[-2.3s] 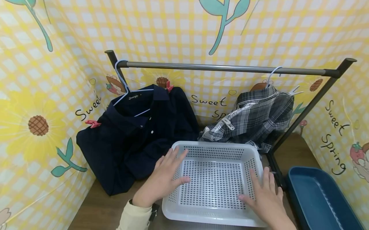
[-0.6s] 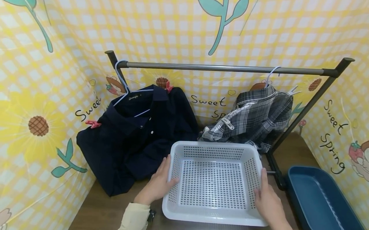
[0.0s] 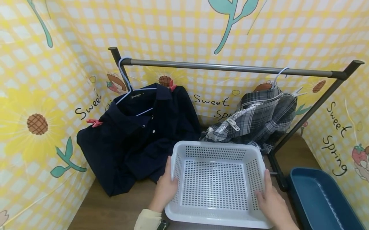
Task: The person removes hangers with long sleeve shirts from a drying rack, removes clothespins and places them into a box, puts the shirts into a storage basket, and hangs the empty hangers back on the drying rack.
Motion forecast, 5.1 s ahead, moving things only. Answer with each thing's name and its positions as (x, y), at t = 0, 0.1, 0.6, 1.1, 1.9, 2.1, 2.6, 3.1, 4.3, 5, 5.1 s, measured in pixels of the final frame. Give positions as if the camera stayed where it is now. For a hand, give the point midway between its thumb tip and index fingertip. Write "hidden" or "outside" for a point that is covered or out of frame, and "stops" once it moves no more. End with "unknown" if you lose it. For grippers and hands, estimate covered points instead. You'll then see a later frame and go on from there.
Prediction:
gray plaid shirt: (259, 119) (259, 119) (259, 119) (259, 119) (259, 123) (257, 124) (250, 128) (245, 131) (248, 132) (255, 130) (257, 128)
light blue hanger: (274, 88) (274, 88) (274, 88) (274, 88) (274, 91) (274, 91) (260, 93) (251, 93) (239, 97) (240, 93) (243, 92)
white clothespin: (233, 124) (233, 124) (233, 124) (233, 124) (250, 137) (253, 139) (251, 143) (253, 143) (291, 130) (315, 124) (320, 124)
white clothespin: (298, 92) (298, 92) (298, 92) (298, 92) (290, 87) hidden hidden hidden (215, 93) (197, 87) (192, 86)
right hand: (255, 179) (254, 179) (239, 157) (225, 127) (229, 143) (232, 145) (229, 151) (234, 156) (285, 144) (306, 138) (311, 136)

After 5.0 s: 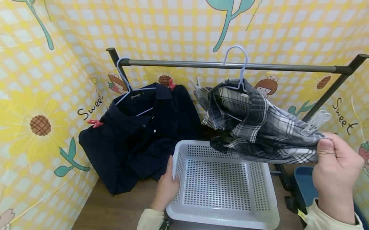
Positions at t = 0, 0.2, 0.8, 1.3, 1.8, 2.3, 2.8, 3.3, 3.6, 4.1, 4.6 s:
gray plaid shirt: (257, 128) (258, 126) (254, 124) (249, 127) (234, 151) (228, 155) (225, 157) (223, 162) (219, 165) (217, 164) (214, 162)
light blue hanger: (240, 91) (242, 90) (254, 85) (268, 90) (247, 122) (239, 129) (229, 133) (226, 139) (225, 144) (221, 143) (218, 142)
white clothespin: (317, 121) (322, 121) (339, 116) (341, 119) (306, 139) (294, 146) (285, 149) (280, 160) (276, 166) (277, 164) (302, 157)
white clothespin: (197, 86) (192, 85) (171, 87) (163, 100) (165, 130) (171, 137) (168, 140) (160, 141) (158, 144) (156, 144) (154, 143)
left hand: (168, 165) (168, 165) (168, 165) (168, 165) (168, 163) (142, 147) (161, 145) (154, 147) (152, 149) (150, 149) (149, 149)
right hand: (307, 135) (312, 133) (327, 133) (327, 132) (300, 149) (289, 155) (279, 157) (276, 154) (269, 155) (274, 156) (300, 152)

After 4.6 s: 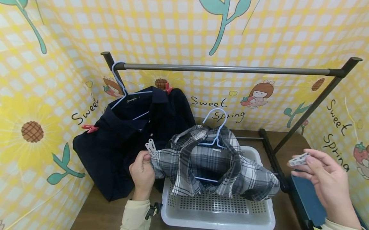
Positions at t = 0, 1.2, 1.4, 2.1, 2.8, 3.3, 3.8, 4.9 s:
gray plaid shirt: (212, 166) (211, 166) (211, 166) (211, 167) (212, 167) (211, 167) (207, 164) (224, 168)
light blue hanger: (216, 146) (213, 145) (213, 145) (214, 145) (216, 147) (216, 146) (218, 148) (224, 152)
white clothespin: (299, 160) (324, 196) (321, 200) (313, 209) (321, 219) stops
white clothespin: (151, 148) (150, 149) (149, 149) (151, 149) (152, 149) (152, 150) (154, 150) (159, 154)
left hand: (146, 153) (144, 155) (144, 155) (145, 155) (145, 155) (145, 156) (148, 156) (152, 161)
right hand: (297, 153) (311, 195) unknown

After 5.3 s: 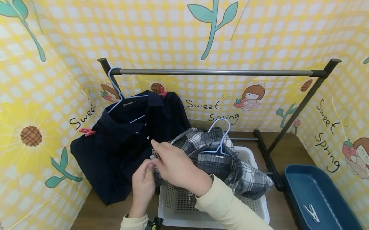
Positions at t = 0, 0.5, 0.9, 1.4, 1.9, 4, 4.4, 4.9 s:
gray plaid shirt: (218, 165) (217, 166) (218, 166) (199, 166) (206, 167) (205, 167) (205, 169) (205, 171)
white clothespin: (155, 154) (159, 154) (164, 153) (214, 158) (287, 159) (320, 215) stops
right hand: (147, 150) (151, 154) (154, 153) (206, 158) (276, 156) (309, 192) (263, 174) (248, 179)

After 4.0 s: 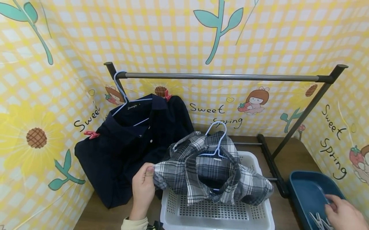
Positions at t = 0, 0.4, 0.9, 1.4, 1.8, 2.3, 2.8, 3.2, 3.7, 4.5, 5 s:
light blue hanger: (217, 156) (219, 158) (220, 163) (221, 161) (214, 162) (203, 168) (202, 171) (201, 170) (200, 172) (200, 177) (213, 175)
left hand: (149, 166) (147, 167) (149, 169) (157, 171) (161, 173) (162, 178) (167, 178) (172, 177) (182, 166) (183, 171) (177, 167)
right hand: (315, 199) (268, 179) (253, 184) (257, 180) (251, 180) (242, 182) (241, 183) (240, 184) (237, 184) (268, 174) (254, 180)

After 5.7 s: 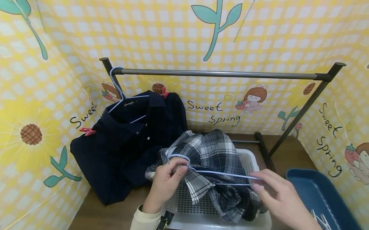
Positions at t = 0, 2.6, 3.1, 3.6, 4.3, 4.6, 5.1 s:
gray plaid shirt: (212, 171) (207, 175) (207, 176) (208, 176) (207, 172) stops
light blue hanger: (205, 174) (301, 115) (299, 122) (302, 119) stops
left hand: (180, 165) (164, 165) (166, 166) (168, 166) (167, 165) (164, 165) (185, 174)

